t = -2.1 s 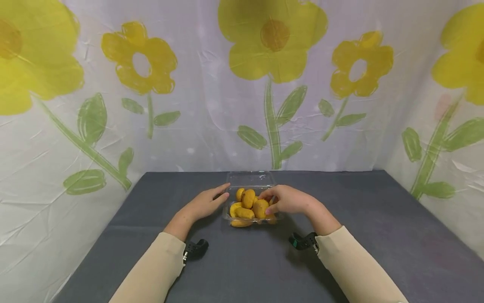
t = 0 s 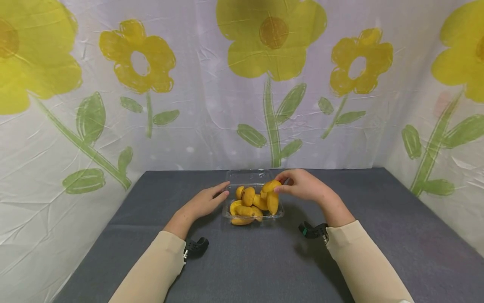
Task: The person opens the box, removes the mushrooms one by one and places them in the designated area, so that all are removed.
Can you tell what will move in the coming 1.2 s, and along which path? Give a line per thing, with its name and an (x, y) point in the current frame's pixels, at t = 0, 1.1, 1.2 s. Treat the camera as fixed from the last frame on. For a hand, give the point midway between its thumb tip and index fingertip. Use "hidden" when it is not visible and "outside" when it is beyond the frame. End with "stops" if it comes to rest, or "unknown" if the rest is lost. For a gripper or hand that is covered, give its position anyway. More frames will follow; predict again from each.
yellow mushroom: (271, 195) (291, 196) (291, 196)
right hand: (269, 187) (289, 188) unknown

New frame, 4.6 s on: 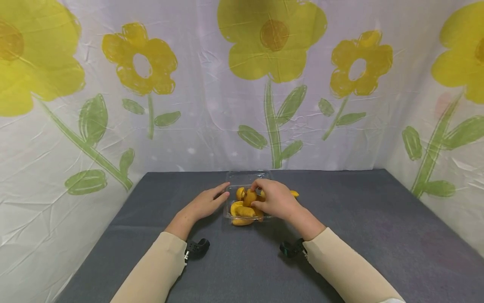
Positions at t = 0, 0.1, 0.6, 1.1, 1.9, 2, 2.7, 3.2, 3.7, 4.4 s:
yellow mushroom: (253, 199) (253, 198) (264, 191) (270, 192) (286, 198) (290, 197) (302, 196) (311, 200) (313, 203) (315, 203)
right hand: (247, 198) (248, 196) (257, 181) (262, 182) (280, 187) (283, 186) (296, 186) (304, 191) stops

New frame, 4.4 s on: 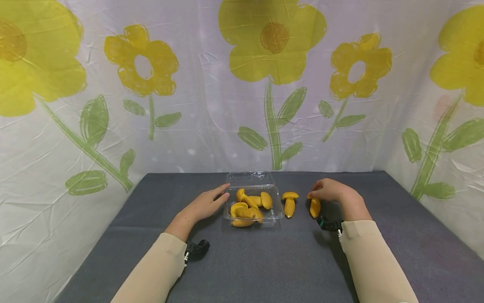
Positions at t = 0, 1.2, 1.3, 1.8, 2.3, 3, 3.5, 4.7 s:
yellow mushroom: (246, 199) (246, 199) (246, 199) (246, 199) (246, 199) (244, 197) (246, 197) (265, 187)
right hand: (305, 194) (271, 185) (267, 187) (253, 198) (246, 202) (245, 205) (243, 204) (259, 182)

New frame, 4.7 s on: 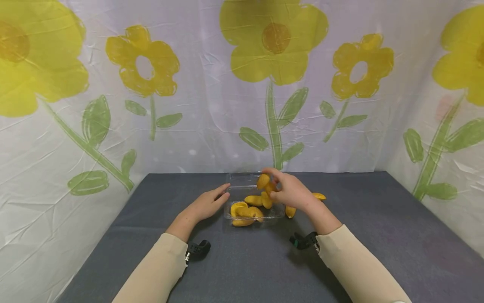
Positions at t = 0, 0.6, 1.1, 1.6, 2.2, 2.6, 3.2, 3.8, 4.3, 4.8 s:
yellow mushroom: (266, 187) (282, 187) (295, 191) (309, 193) (328, 194) (336, 198) (340, 203) stops
right hand: (261, 182) (274, 183) (289, 183) (302, 184) (322, 186) (331, 193) (337, 199) (333, 196) (312, 186) (281, 186)

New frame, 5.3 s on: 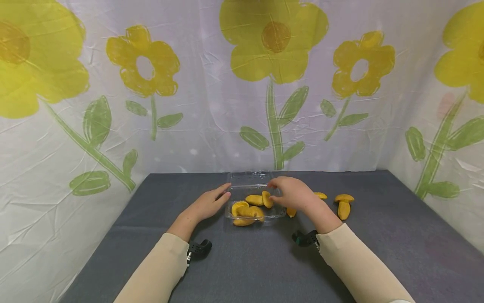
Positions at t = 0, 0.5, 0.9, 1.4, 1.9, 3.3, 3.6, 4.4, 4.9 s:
yellow mushroom: (260, 199) (260, 200) (263, 202) (263, 200) (265, 194) (293, 205) (297, 215) (292, 228) (296, 230)
right hand: (264, 194) (259, 201) (261, 200) (263, 197) (266, 190) (295, 198) (299, 208) (294, 218) (292, 214)

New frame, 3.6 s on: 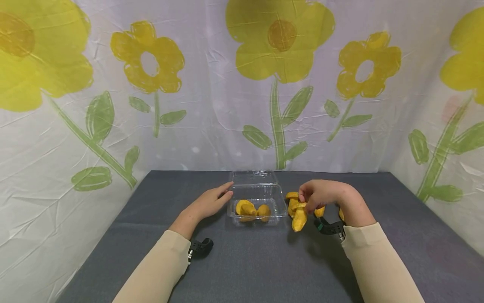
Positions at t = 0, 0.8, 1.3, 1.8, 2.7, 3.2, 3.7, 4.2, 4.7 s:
yellow mushroom: (299, 215) (294, 228) (298, 230) stops
yellow mushroom: (257, 215) (257, 215) (257, 215) (257, 215) (257, 214) (262, 210) (267, 203) (277, 196) (280, 197)
right hand: (302, 208) (296, 219) (294, 214) (283, 191) (255, 212) (261, 204) (266, 196) (275, 190) (276, 189)

